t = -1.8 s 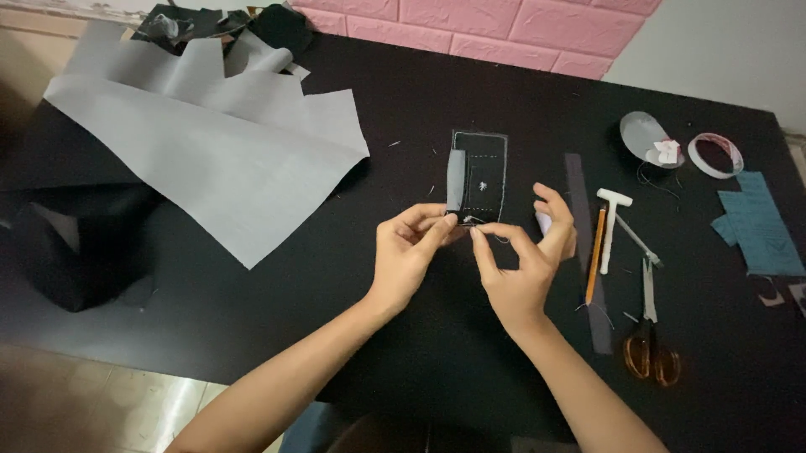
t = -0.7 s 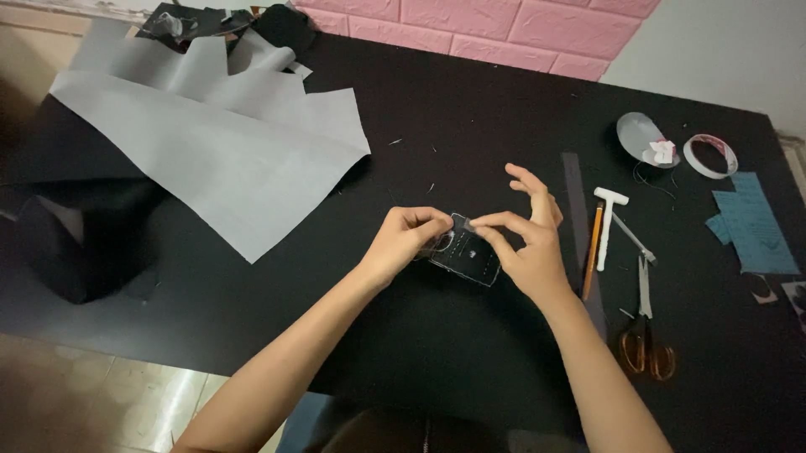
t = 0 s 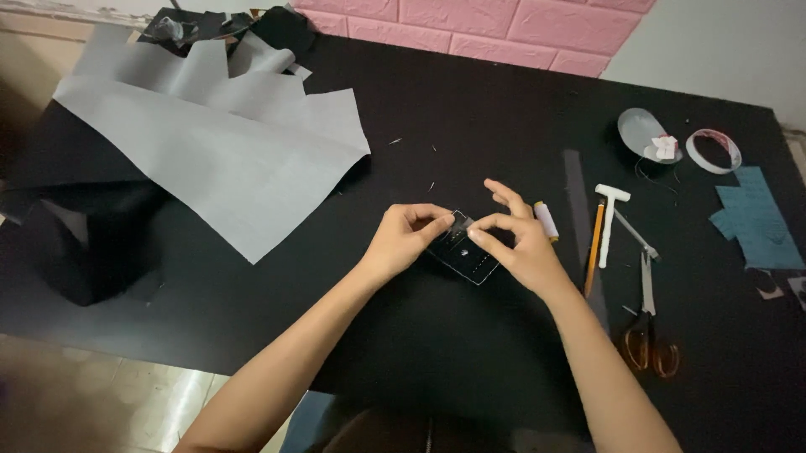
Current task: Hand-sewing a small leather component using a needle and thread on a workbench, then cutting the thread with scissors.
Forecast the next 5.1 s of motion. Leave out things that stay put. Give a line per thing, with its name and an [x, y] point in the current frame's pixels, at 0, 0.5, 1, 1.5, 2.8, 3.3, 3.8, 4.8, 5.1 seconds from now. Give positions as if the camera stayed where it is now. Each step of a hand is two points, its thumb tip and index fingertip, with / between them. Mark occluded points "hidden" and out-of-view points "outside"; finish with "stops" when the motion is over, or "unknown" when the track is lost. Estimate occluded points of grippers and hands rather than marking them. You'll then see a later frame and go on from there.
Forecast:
small black stitched leather piece: [465, 250] [471, 251] [471, 233] [470, 230] [423, 232] [422, 216] [422, 205] [410, 192] [417, 196]
orange-handled scissors: [649, 315] [649, 315] [649, 315] [649, 315] [649, 315] [649, 315] [678, 320] [466, 231] [466, 231]
sewing needle with thread: [462, 229] [466, 230] [510, 201] [526, 206] [484, 211] [484, 211] [484, 211] [484, 211] hidden
left hand: [452, 218]/[462, 218] [456, 225]/[465, 223] [451, 212]/[459, 213] [447, 209]/[452, 209] [412, 196]/[424, 189] [407, 192]/[411, 177] [406, 181]/[415, 168] [385, 170]/[389, 160] [396, 171]/[400, 160]
right hand: [471, 236]/[470, 233] [474, 235]/[474, 235] [528, 202]/[525, 204] [570, 184]/[567, 190] [601, 192]/[599, 181] [639, 352]/[649, 368] [689, 364]/[683, 358] [470, 236]/[476, 278] [469, 236]/[477, 278]

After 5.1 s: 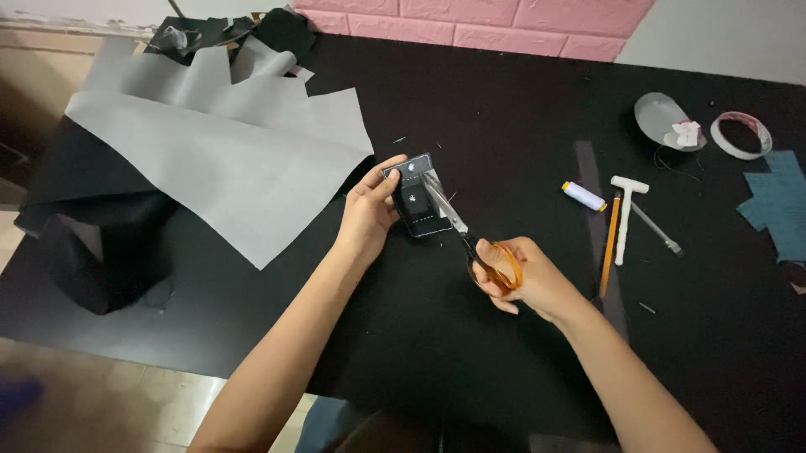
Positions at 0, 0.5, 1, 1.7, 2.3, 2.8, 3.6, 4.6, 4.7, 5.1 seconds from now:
small black stitched leather piece: [419, 196] [425, 201] [424, 200] [425, 199] [426, 196] [406, 192] [452, 250] [450, 241] [459, 249] [459, 260]
orange-handled scissors: [465, 234] [468, 233] [465, 233] [466, 232] [466, 229] [470, 242] [502, 205] stops
left hand: [397, 172]/[401, 159] [405, 176]/[412, 162] [400, 178]/[407, 165] [404, 174]/[411, 160] [403, 173]/[410, 160] [379, 172]/[384, 161] [448, 219]/[454, 201] [439, 204]/[446, 197] [450, 209]/[457, 202] [463, 221]/[463, 214]
right hand: [471, 237]/[480, 280] [478, 230]/[484, 276] [478, 234]/[486, 277] [483, 231]/[486, 276] [485, 230]/[487, 275] [478, 244]/[489, 281] [506, 219]/[504, 211] [488, 229]/[475, 253] [501, 224]/[485, 246] [527, 213]/[499, 244]

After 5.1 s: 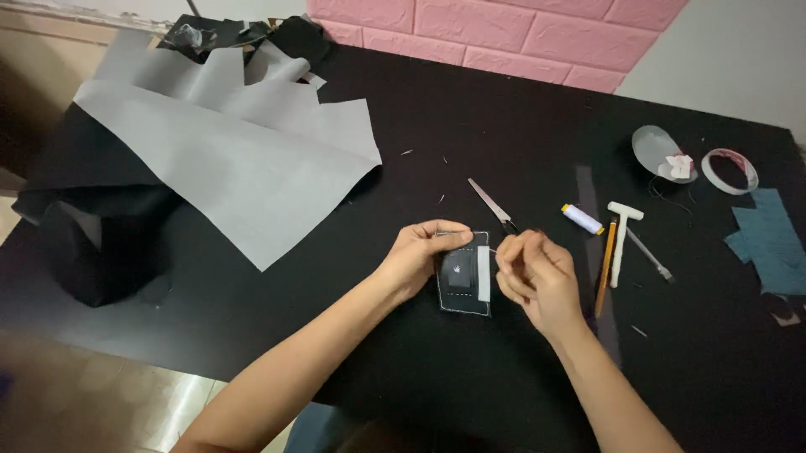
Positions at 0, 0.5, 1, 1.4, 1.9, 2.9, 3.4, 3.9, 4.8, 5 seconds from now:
small black stitched leather piece: [463, 273] [457, 258] [441, 247] [424, 241] [407, 221] [417, 221] [422, 224] [426, 225] [418, 218] [412, 219]
orange-handled scissors: [508, 221] [508, 221] [508, 221] [508, 223] [527, 222] [459, 261] [463, 259] [463, 257] [498, 233] [525, 216]
sewing needle with thread: [495, 252] [487, 251] [488, 226] [470, 246] stops
left hand: [470, 236]/[470, 228] [460, 226]/[453, 215] [450, 218]/[443, 199] [433, 204]/[426, 195] [412, 184]/[409, 179] [405, 183]/[405, 177] [409, 187]/[410, 179] [409, 188]/[409, 183] [403, 182]/[404, 176] [399, 181]/[400, 174]
right hand: [534, 231]/[505, 260] [506, 233]/[487, 264] [500, 237]/[484, 252] [528, 232]/[532, 235] [531, 236]/[542, 236] [456, 278]/[466, 307] [458, 272]/[472, 305] [458, 276]/[477, 306] [489, 242]/[497, 278] [503, 239]/[516, 251]

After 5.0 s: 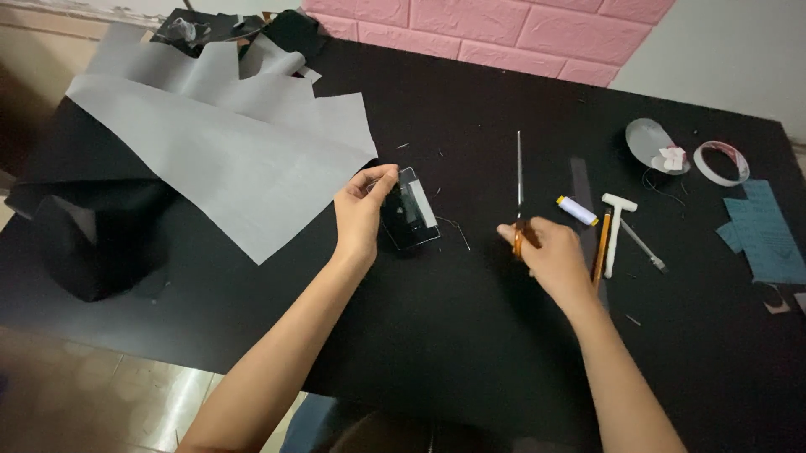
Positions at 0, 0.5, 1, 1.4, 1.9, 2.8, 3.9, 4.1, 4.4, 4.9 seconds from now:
small black stitched leather piece: [408, 210] [393, 213] [438, 231] [470, 216] outside [787, 262] stops
orange-handled scissors: [520, 208] [508, 200] [496, 204] stops
thin gray metal tool: [642, 244] [642, 244] [642, 244] [642, 244] [642, 244] [637, 227] [696, 159] [701, 155] [702, 159] [702, 168]
left hand: [394, 172]/[395, 166] [388, 171]/[380, 166] [433, 200]/[424, 188] [430, 191]/[428, 185] [426, 214]/[434, 200] [434, 230]/[431, 226] [445, 237]/[444, 235] [444, 236]/[443, 235] [444, 238]/[443, 235] [431, 212]/[433, 213]
right hand: [498, 229]/[511, 241] [518, 222]/[526, 215] [481, 229]/[478, 229] [494, 243]/[495, 237] outside [647, 243]/[642, 238] [698, 167]/[695, 164] [701, 161]/[706, 156] [679, 165]/[681, 147] [635, 155]/[635, 150]

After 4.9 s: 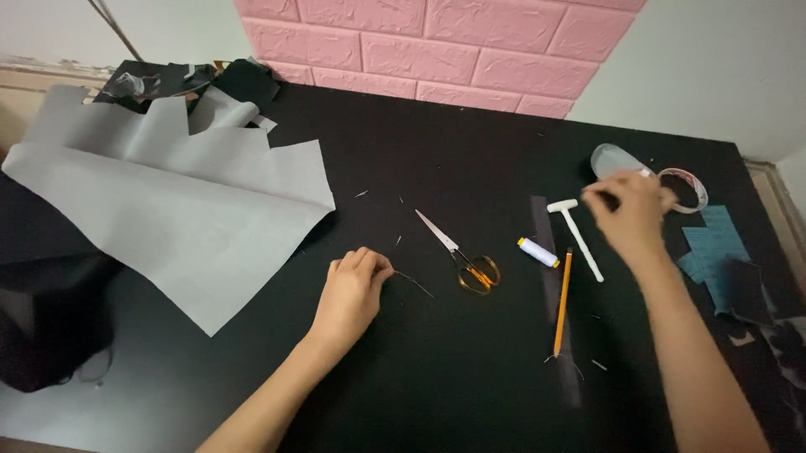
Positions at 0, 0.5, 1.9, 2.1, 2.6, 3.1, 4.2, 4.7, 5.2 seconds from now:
small black stitched leather piece: [746, 292] [746, 292] [746, 292] [746, 292] [740, 282] [692, 212] stops
white thread spool with yellow ends: [538, 252] [512, 241] [373, 281] [373, 281] [376, 282] [376, 280] [371, 279] [350, 273] [328, 249]
orange pencil: [562, 302] [562, 302] [562, 302] [562, 302] [562, 302] [562, 302] [562, 302] [574, 242] [578, 242]
translucent ruler: [554, 301] [554, 301] [554, 301] [554, 301] [554, 301] [554, 301] [554, 301] [562, 242] [572, 241]
teal fabric piece: [715, 253] [715, 253] [715, 253] [715, 253] [708, 248] [672, 185] stops
small curved leather scrap: [740, 336] [740, 336] [740, 336] [740, 336] [723, 323] [671, 242] stops
left hand: [386, 272]/[389, 272] [385, 263]/[384, 235] [372, 247]/[399, 253] [371, 247]/[400, 256] [376, 249]/[401, 257] [376, 249]/[401, 253] [372, 248]/[398, 252] [347, 236]/[377, 248] [353, 235]/[355, 248]
right hand: [588, 198]/[588, 191] [507, 254]/[513, 241] [686, 202]/[722, 186] [745, 273]/[757, 259] [753, 296]/[791, 299] [674, 229]/[700, 210] [597, 229]/[621, 212] [570, 284]/[567, 255] [434, 295]/[436, 283]

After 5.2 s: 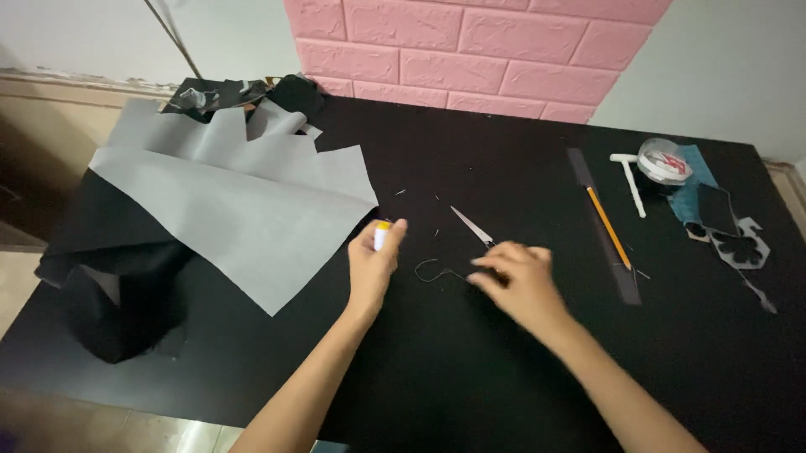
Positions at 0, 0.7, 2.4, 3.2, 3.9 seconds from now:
white thread spool with yellow ends: [382, 235] [425, 255] [416, 260] [385, 230] [420, 226]
sewing needle with thread: [455, 274] [452, 280] [437, 273] hidden hidden
left hand: [404, 224]/[403, 236] [433, 268]/[430, 231] outside [386, 236]/[384, 227] [418, 225]/[430, 223]
right hand: [474, 280]/[476, 269] [463, 288]/[466, 288] [480, 265]/[469, 257] [433, 259]/[425, 230] [376, 353]/[372, 361]

